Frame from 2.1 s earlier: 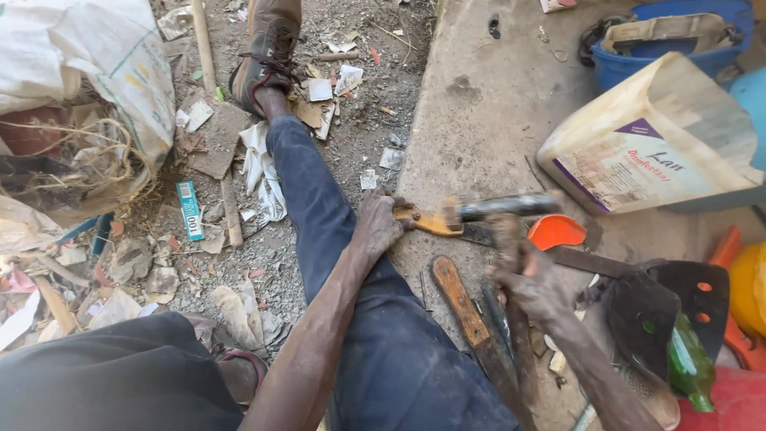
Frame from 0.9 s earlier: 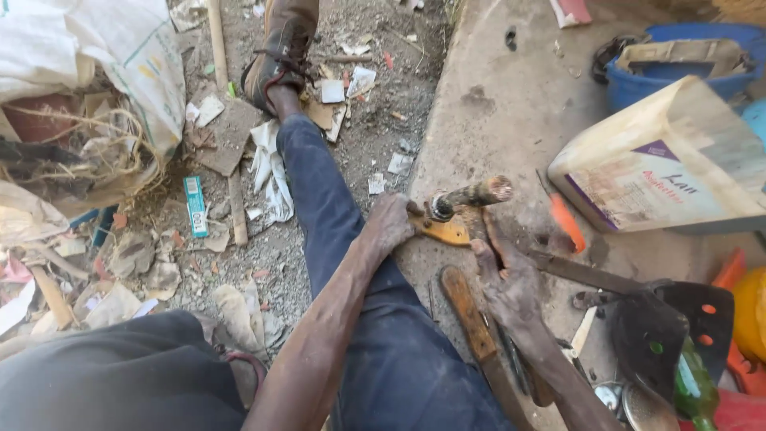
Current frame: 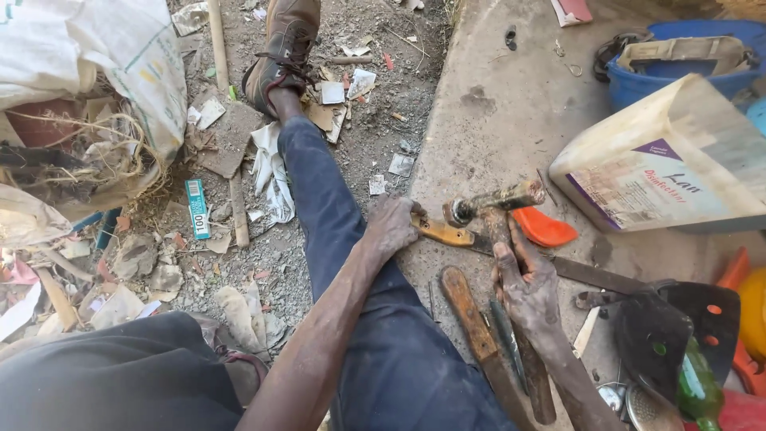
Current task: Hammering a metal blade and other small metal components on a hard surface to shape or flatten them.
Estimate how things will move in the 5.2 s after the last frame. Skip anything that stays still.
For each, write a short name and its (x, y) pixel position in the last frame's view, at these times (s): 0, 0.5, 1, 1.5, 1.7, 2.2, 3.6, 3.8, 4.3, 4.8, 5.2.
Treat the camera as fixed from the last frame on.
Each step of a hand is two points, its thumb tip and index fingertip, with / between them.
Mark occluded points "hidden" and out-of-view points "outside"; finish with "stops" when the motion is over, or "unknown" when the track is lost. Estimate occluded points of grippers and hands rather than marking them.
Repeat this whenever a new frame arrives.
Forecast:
hammer with bolt-like metal head: (496, 223) (504, 237) (507, 243) (504, 241) (494, 231) (480, 211) (466, 215) (471, 209) (479, 205) (461, 219) (471, 205)
machete with yellow-orange handle: (457, 236) (447, 231) (447, 228) (446, 226) (442, 226) (455, 230) (445, 232) (450, 228) (452, 228) (449, 234) (453, 234)
left hand: (417, 228)/(426, 213) (425, 213)/(424, 209) (422, 220)/(423, 218) (428, 224)/(429, 221) (428, 228)/(430, 222) (424, 222)/(426, 218) (419, 223)/(423, 222) (421, 223)/(420, 221) (422, 225)/(422, 222) (422, 225)/(420, 224) (421, 233)/(421, 224)
right hand: (500, 245)/(509, 221) (506, 267)/(516, 238) (510, 271)/(519, 247) (507, 271)/(514, 241) (499, 265)/(508, 236) (483, 248)/(492, 216) (469, 254)/(480, 218) (474, 251)/(482, 216) (481, 242)/(487, 209) (472, 248)/(474, 213) (473, 239)/(481, 211)

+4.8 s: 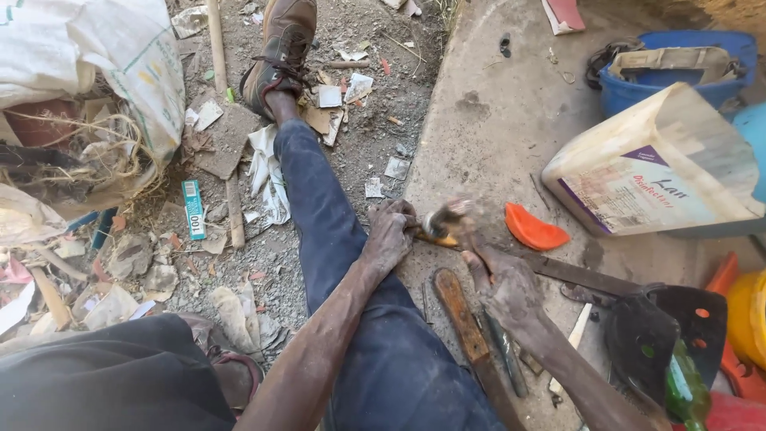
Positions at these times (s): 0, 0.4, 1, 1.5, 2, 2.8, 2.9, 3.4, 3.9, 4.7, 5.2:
hammer with bolt-like metal head: (457, 225) (467, 212) (466, 198) (454, 193) (451, 195) (443, 206) (457, 207) (472, 213) (473, 229) (475, 232) (491, 250)
left hand: (418, 232)/(417, 231) (417, 239)/(418, 230) (414, 239)/(413, 220) (414, 241)/(412, 220) (413, 241)/(410, 223) (410, 246)/(405, 225) (411, 245)/(406, 225) (412, 246)/(405, 225) (414, 245)/(403, 225) (410, 248)/(407, 228) (413, 252)/(409, 231)
right hand: (468, 254)/(469, 220) (468, 245)/(477, 217) (478, 235)/(478, 203) (467, 228)/(463, 191) (469, 233)/(464, 202) (455, 249)/(453, 211) (465, 246)/(465, 209) (475, 258)/(481, 222) (475, 275)/(485, 243) (465, 283)/(485, 243) (488, 294)/(501, 266)

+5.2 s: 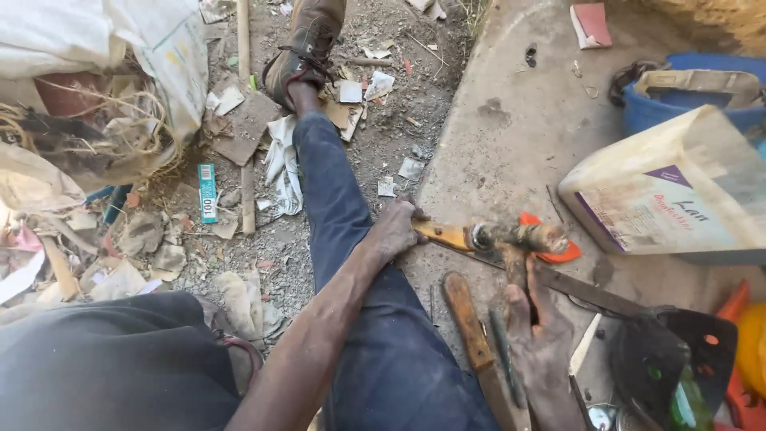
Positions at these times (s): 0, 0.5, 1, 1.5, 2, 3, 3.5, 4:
hammer with bolt-like metal head: (513, 245) (509, 253) (515, 237) (529, 245) (483, 231) (505, 226) (491, 234) (480, 226)
left hand: (428, 242)/(426, 221) (421, 242)/(423, 222) (422, 233)/(420, 211) (425, 200)/(408, 205) (408, 192)/(403, 209) stops
right hand: (507, 288)/(522, 262) (495, 288)/(512, 256) (506, 269)/(502, 263) (507, 279)/(505, 275) (482, 244)/(471, 270) (505, 236)/(480, 262) (483, 261)/(485, 248) (473, 239)/(463, 257)

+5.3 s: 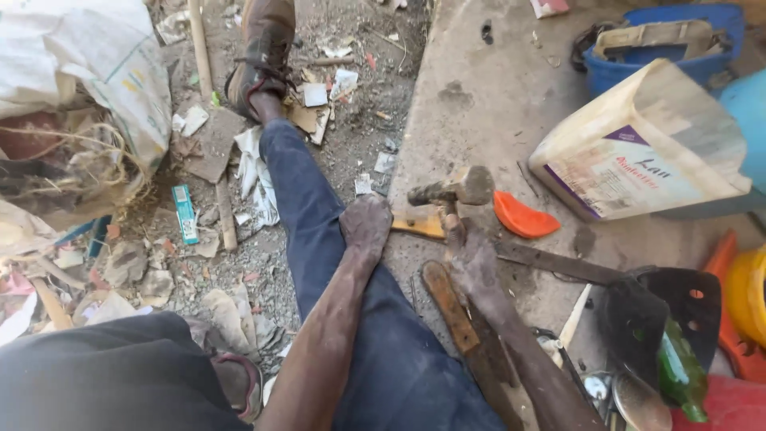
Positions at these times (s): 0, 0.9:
hammer with bolt-like metal head: (450, 210) (496, 159)
machete with yellow-orange handle: (431, 227) (450, 236)
left hand: (385, 202)/(382, 213) (415, 237)/(419, 223)
right hand: (452, 219)/(447, 239) (483, 208)/(483, 186)

